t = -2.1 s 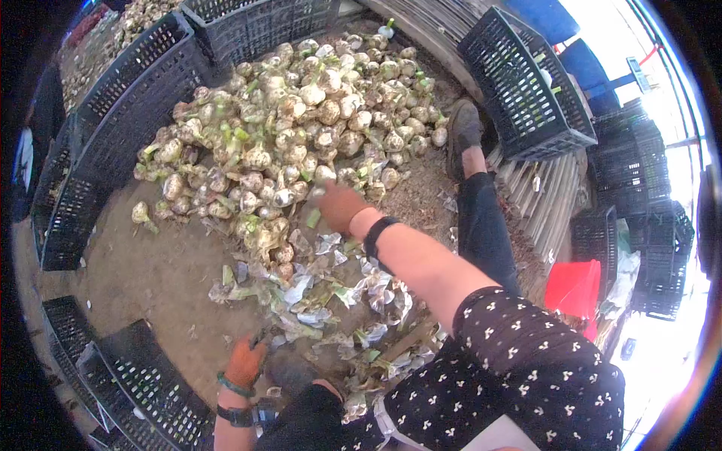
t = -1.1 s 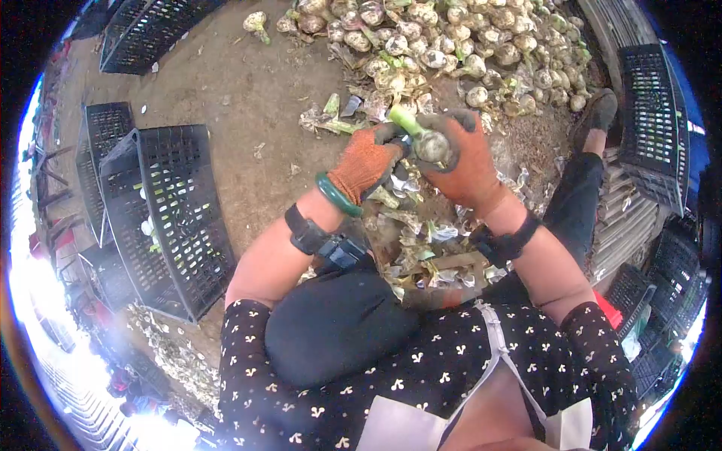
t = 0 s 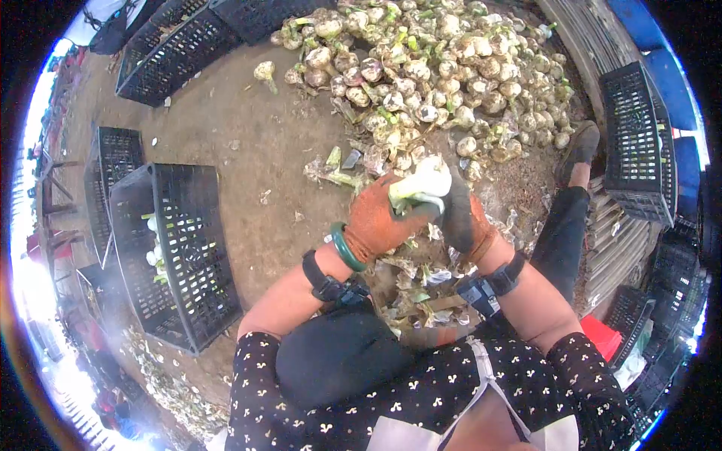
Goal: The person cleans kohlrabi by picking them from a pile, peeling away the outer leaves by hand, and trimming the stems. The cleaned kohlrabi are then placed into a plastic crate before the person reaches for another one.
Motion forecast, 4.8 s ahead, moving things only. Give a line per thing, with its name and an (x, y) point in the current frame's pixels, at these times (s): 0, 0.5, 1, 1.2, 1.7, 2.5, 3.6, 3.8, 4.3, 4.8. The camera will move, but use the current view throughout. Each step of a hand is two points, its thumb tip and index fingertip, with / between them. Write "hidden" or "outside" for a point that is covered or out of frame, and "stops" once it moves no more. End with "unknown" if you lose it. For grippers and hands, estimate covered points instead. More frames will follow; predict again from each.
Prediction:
large bulb with thick green stem: (429, 178) (435, 184) (401, 177) (411, 192) (404, 187) (404, 199) (409, 192) (405, 200) (431, 200) hidden
left hand: (424, 209)/(421, 188) (421, 218)/(429, 211) (383, 212)/(381, 204) (375, 198)/(377, 200) (390, 209)/(384, 175) (383, 215)/(382, 184) (379, 214)/(394, 180) (372, 208)/(387, 179) (339, 207)/(344, 190) (353, 223)/(348, 206)
right hand: (445, 177)/(424, 173) (438, 178)/(424, 172) (418, 205)/(398, 170) (415, 214)/(406, 216) (404, 216)/(402, 180) (397, 227)/(410, 184) (415, 205)/(400, 209) (412, 224)/(397, 213) (440, 238)/(428, 216) (540, 123)/(539, 105)

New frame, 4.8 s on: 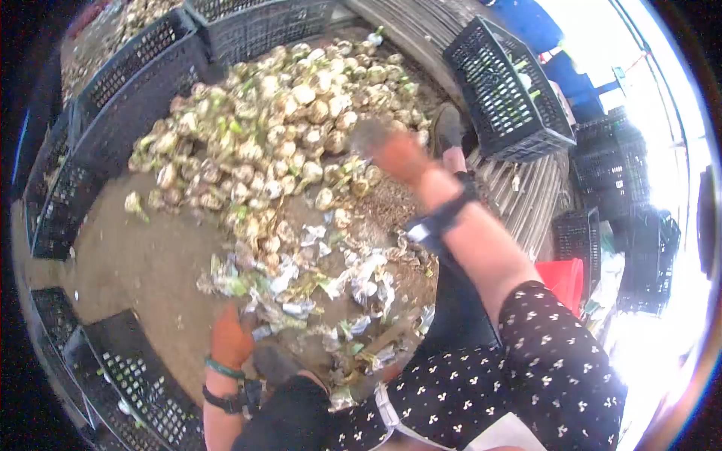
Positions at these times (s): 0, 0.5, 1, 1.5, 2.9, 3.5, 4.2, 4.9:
round bulb with slim green stem: (325, 200) (324, 193) (298, 271) (294, 286) (280, 290) (285, 325) (285, 305) (290, 295)
small paring knife: hidden (253, 324) (275, 283) (271, 289) (242, 302) hidden hidden (260, 312)
left hand: (249, 322)/(239, 308) (261, 325)/(259, 314) (276, 288)/(284, 286) (271, 291)/(274, 284) (250, 305)/(241, 284) (258, 302)/(250, 285) (268, 328)/(267, 307) (262, 321)/(263, 296)
right hand: (363, 153)/(359, 133) (323, 204)/(330, 181) (300, 293)/(293, 249) (296, 305)/(278, 271) (282, 292)/(272, 277) (290, 326)/(273, 315) (288, 314)/(279, 297) (294, 303)/(284, 287)

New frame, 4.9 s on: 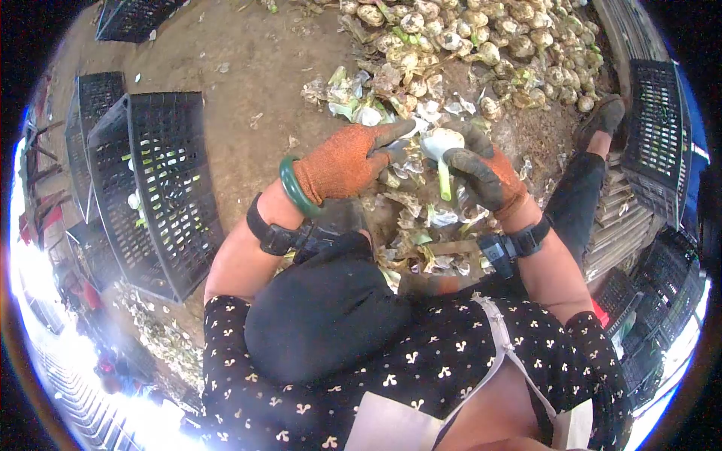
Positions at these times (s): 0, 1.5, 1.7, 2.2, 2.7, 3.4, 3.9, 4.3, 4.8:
round bulb with slim green stem: (442, 144) (441, 141) (439, 145) (432, 161) (433, 156) (431, 155) (431, 142) (428, 146) (426, 150)
small paring knife: (397, 143) (401, 138) (407, 148) (405, 155) (404, 162) (397, 154) (392, 148) hidden hidden
left hand: (394, 154)/(410, 128) (393, 154)/(413, 121) (401, 160)/(426, 129) (396, 156)/(417, 134) (391, 168)/(413, 144) (388, 173)/(410, 146) (388, 158)/(400, 131) (386, 163)/(411, 134) (380, 164)/(408, 137)
right hand: (452, 155)/(439, 133) (448, 146)/(428, 127) (441, 156)/(425, 135) (436, 170)/(420, 146) (422, 175)/(420, 141) (418, 172)/(424, 136) (422, 158)/(422, 124) (422, 159)/(422, 131) (418, 162)/(419, 136)

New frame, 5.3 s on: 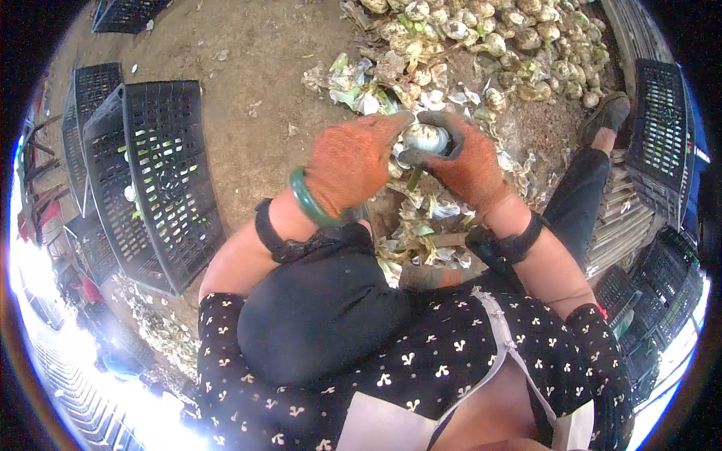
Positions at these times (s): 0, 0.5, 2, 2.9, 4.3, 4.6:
small bulb with pale stem: (495, 100) (495, 100) (495, 100) (495, 122) (465, 132) (466, 128)
small paring knife: hidden hidden (362, 133) (450, 119) (424, 114) hidden
left hand: (385, 148)/(411, 119) (391, 152)/(415, 123) (368, 141)/(361, 125) (449, 127)/(454, 117) (443, 125)/(437, 124) (447, 127)/(439, 130)
right hand: (416, 156)/(426, 118) (420, 149)/(432, 116) (525, 93)/(528, 87) (492, 130)/(493, 100) (473, 131)/(457, 114) (485, 121)/(461, 109)

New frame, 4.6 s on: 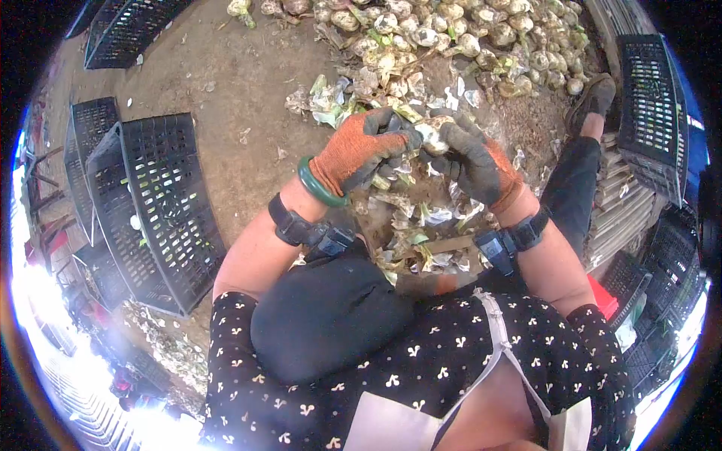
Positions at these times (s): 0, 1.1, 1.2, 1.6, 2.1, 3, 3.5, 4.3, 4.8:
small bulb with pale stem: (434, 135) (442, 141) (435, 136) (420, 132) (407, 127) (404, 125) (392, 192) (376, 186) (369, 139)
small paring knife: hidden hidden hidden (360, 147) (381, 138) hidden hidden hidden hidden
left hand: (413, 138)/(408, 142) (327, 112)/(321, 106) (345, 138)/(341, 116) (361, 161)/(375, 131) (385, 149)/(389, 116) (377, 146)/(375, 121) (368, 143)/(362, 119) (353, 143)/(353, 119) (359, 167)/(366, 156)
right hand: (452, 126)/(429, 117) (426, 142)/(421, 123) (435, 113)/(417, 122) (437, 124)/(417, 120) (421, 139)/(414, 117) (403, 156)/(398, 134) (410, 194)/(383, 183) (387, 195)/(368, 144) (390, 143)/(386, 122)

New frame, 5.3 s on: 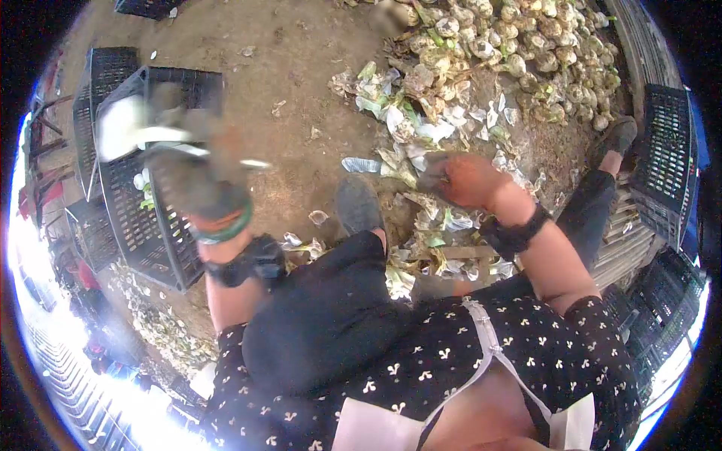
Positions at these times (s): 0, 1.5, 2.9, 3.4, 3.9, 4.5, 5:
white bulb with green stem: hidden hidden (472, 119) (488, 104) (444, 128) (441, 120) (444, 140)
small paring knife: hidden (384, 136) (436, 98) hidden hidden hidden hidden
left hand: (161, 154)/(191, 105) (383, 145)/(388, 133) (446, 105)/(439, 101) (462, 131)/(470, 109) (375, 124)/(372, 106) (408, 137)/(420, 101) (377, 122)/(377, 99)
right hand: (437, 173)/(432, 164) (429, 137)/(430, 113) (466, 138)/(472, 93) (518, 93)/(481, 87) (465, 109)/(431, 107) (453, 115)/(437, 98) (440, 155)/(433, 92)

